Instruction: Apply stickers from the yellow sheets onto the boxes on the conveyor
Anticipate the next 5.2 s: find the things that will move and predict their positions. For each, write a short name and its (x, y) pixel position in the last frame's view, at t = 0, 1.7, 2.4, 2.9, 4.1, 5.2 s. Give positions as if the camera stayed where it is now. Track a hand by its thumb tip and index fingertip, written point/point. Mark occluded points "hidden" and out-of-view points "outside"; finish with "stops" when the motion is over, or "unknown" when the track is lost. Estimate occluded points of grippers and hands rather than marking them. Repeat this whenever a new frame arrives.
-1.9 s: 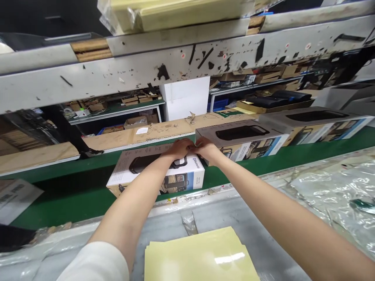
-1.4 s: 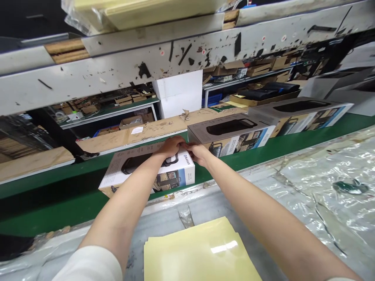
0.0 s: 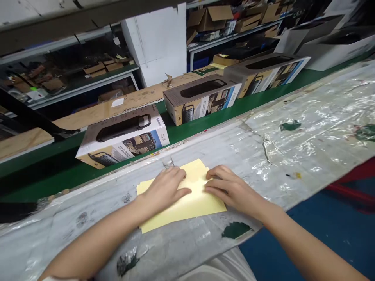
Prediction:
clear round sticker: hidden hidden (209, 139) (198, 99) hidden hidden
right hand: (206, 186)/(203, 188) (194, 174)/(198, 173) (205, 129)/(203, 128) (199, 100)/(196, 94) (192, 94)/(190, 92) (204, 190)/(200, 191)

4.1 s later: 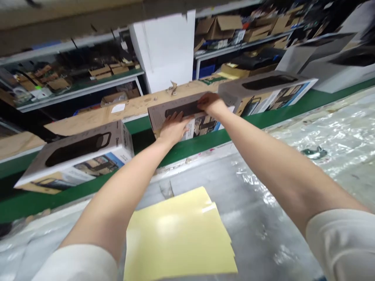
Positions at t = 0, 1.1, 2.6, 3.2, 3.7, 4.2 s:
left hand: (186, 129)/(191, 116) (192, 231)/(196, 225) (147, 128)/(144, 121) (145, 128)/(141, 123) (137, 130)/(134, 126) (135, 133)/(132, 128)
right hand: (198, 108)/(197, 106) (208, 239)/(203, 235) (135, 121)/(131, 116) (141, 117)/(134, 118) (129, 131)/(130, 132) unknown

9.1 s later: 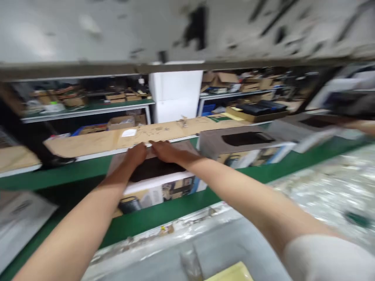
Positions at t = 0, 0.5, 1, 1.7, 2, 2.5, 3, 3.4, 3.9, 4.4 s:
right hand: (151, 151)/(146, 147) (159, 182)/(159, 168) outside outside outside outside outside outside (262, 256)/(259, 248) (166, 153)/(174, 147)

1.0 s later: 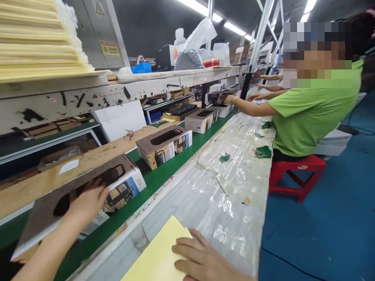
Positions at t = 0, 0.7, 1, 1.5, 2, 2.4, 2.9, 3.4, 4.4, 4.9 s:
right hand: outside/(174, 271) (193, 264)/(190, 268) outside (202, 280)/outside outside outside (157, 202)/(165, 201) (106, 171)/(113, 163) (100, 172)/(103, 178) (128, 205)/(129, 203)

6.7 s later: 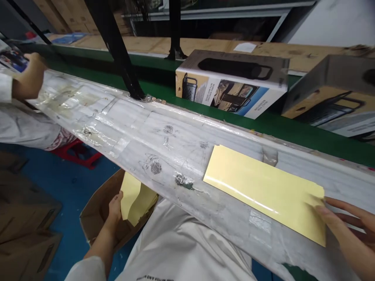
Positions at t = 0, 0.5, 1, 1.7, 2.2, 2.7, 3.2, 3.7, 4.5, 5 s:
yellow sheet of round stickers: (265, 191) (265, 191) (262, 181) (267, 185) stops

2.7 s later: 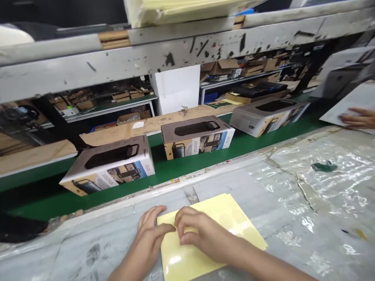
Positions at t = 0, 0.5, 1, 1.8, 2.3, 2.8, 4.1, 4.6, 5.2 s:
clear round sticker: hidden (202, 144) (194, 139) hidden hidden hidden hidden hidden hidden
left hand: (165, 228)/(175, 229) (195, 151)/(195, 136) (191, 144)/(192, 137) (187, 145)/(191, 142) (174, 228)/(181, 219) (174, 227)/(180, 219) (172, 233)/(178, 220) (154, 141)/(152, 139) (151, 143)/(149, 140)
right hand: (181, 241)/(180, 244) (207, 145)/(204, 142) (197, 137)/(191, 134) (184, 186)/(183, 189) (184, 232)/(187, 242) (185, 234)/(182, 242) (194, 228)/(202, 226) (148, 137)/(148, 131) (148, 134)/(141, 133)

